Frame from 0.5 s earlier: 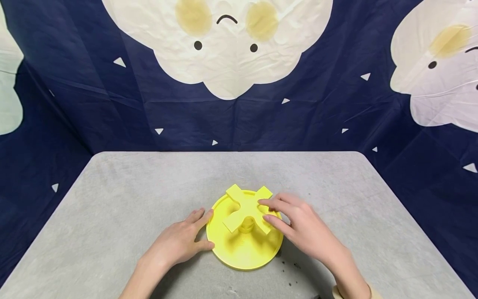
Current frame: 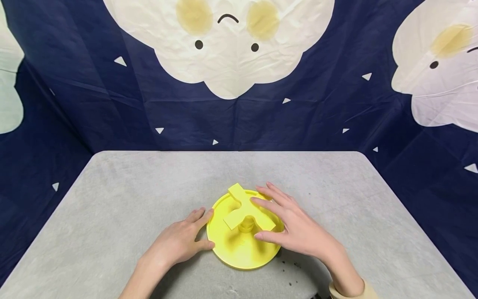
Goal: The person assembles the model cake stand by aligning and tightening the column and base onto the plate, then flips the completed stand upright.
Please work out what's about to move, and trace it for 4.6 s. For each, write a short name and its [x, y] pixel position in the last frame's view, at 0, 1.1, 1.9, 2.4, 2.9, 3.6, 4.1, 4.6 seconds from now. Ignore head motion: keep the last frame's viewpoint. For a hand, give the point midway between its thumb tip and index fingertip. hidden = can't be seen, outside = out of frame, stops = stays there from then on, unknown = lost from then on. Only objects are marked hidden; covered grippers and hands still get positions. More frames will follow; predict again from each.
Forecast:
right hand: [246, 218] [249, 216] [246, 222] [247, 219] [246, 220] [245, 220] [257, 201] [272, 185]

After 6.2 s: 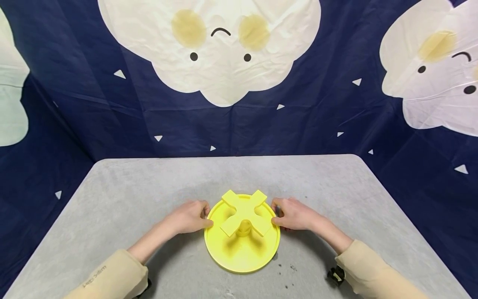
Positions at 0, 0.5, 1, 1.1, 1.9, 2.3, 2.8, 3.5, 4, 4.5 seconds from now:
yellow cross-shaped base: [245, 211] [246, 206] [246, 196] [247, 192] [246, 189] [244, 192] [247, 206] [246, 219] [244, 221] hidden
yellow round plate with column: [242, 233] [242, 229] [243, 210] [244, 206] [243, 190] [241, 183] [243, 175] [243, 175] [243, 184] hidden
left hand: [202, 223] [201, 217] [204, 199] [206, 194] [206, 181] [205, 177] [206, 173] [205, 180] [206, 185] unknown
right hand: [267, 220] [266, 215] [266, 197] [266, 193] [265, 178] [265, 174] [268, 171] [270, 178] [270, 184] unknown

